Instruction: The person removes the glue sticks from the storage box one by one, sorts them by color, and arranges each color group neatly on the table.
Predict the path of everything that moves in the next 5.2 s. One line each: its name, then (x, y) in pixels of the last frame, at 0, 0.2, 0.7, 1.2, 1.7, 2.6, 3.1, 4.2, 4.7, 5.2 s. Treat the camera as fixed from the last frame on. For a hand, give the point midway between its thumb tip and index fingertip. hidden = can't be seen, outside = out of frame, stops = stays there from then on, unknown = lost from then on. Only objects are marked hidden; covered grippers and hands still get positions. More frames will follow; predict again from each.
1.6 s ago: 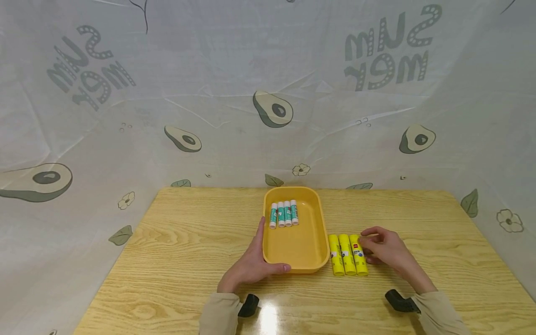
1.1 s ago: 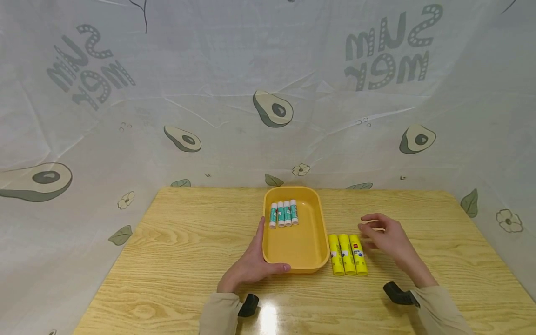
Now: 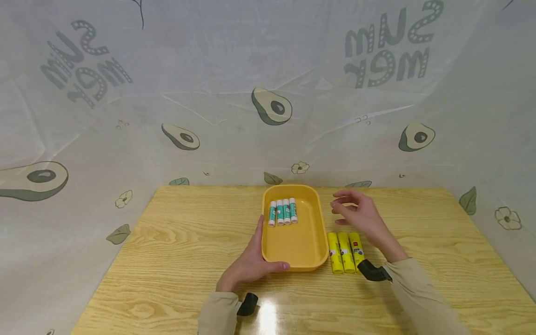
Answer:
right hand: (337, 199) (332, 198) (315, 196) (304, 196) (297, 198) (293, 202) (292, 208) (290, 202) (291, 197) (300, 195)

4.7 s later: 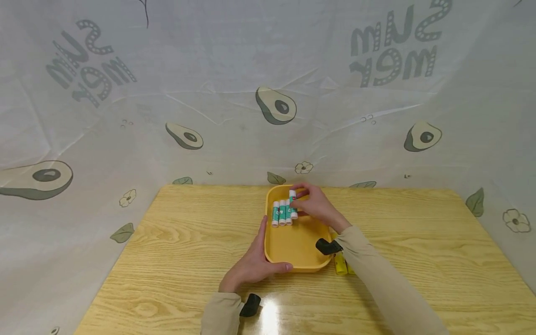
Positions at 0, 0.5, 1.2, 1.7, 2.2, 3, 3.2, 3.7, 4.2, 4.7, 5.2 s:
green and white glue stick: (293, 205) (302, 202) (320, 203) (332, 204) (338, 208) (335, 215) stops
right hand: (295, 197) (304, 194) (322, 194) (334, 196) (340, 200) (336, 207) stops

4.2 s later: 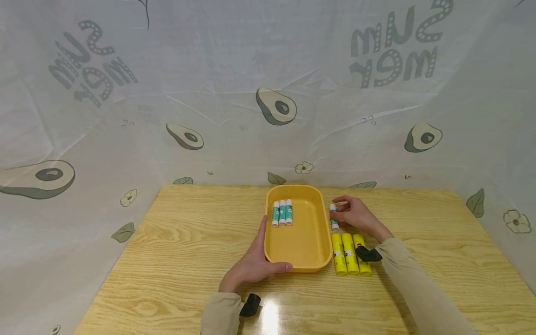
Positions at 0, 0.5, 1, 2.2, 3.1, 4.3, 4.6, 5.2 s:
right hand: (335, 209) (336, 208) (337, 209) (338, 211) (339, 195) (304, 196) (299, 199) (294, 203)

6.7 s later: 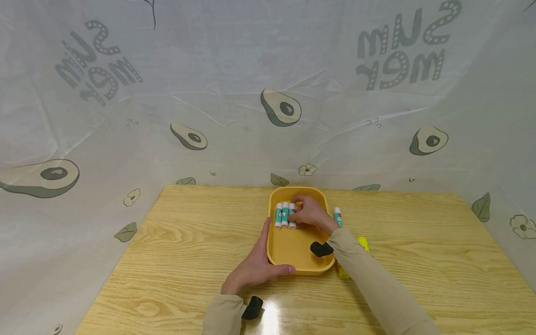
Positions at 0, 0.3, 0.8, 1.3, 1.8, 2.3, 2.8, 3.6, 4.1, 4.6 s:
green and white glue stick: (291, 216) (292, 216) (292, 216) (290, 212) (288, 209) (289, 208) (296, 205) (319, 204) (334, 208) (345, 212)
right hand: (294, 211) (294, 211) (293, 210) (292, 206) (291, 202) (291, 201) (298, 197) (322, 196) (336, 200) (348, 204)

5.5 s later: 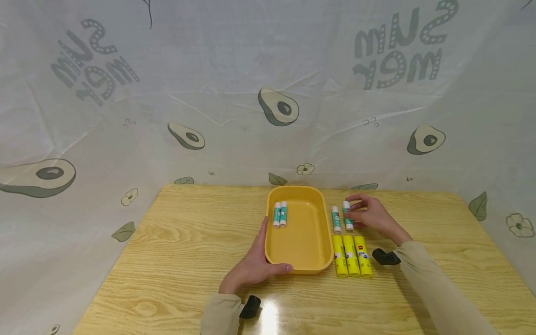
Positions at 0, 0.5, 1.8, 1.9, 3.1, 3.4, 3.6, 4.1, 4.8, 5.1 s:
right hand: (349, 207) (346, 212) (346, 213) (346, 213) (349, 212) (349, 204) (346, 200) (330, 193) (304, 196) (298, 199)

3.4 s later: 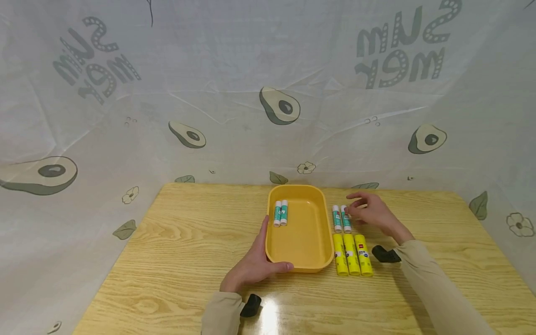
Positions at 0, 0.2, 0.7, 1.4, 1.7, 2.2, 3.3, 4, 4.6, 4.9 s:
right hand: (350, 203) (347, 199) (331, 192) (305, 195) (299, 198) (293, 201) (289, 209) stops

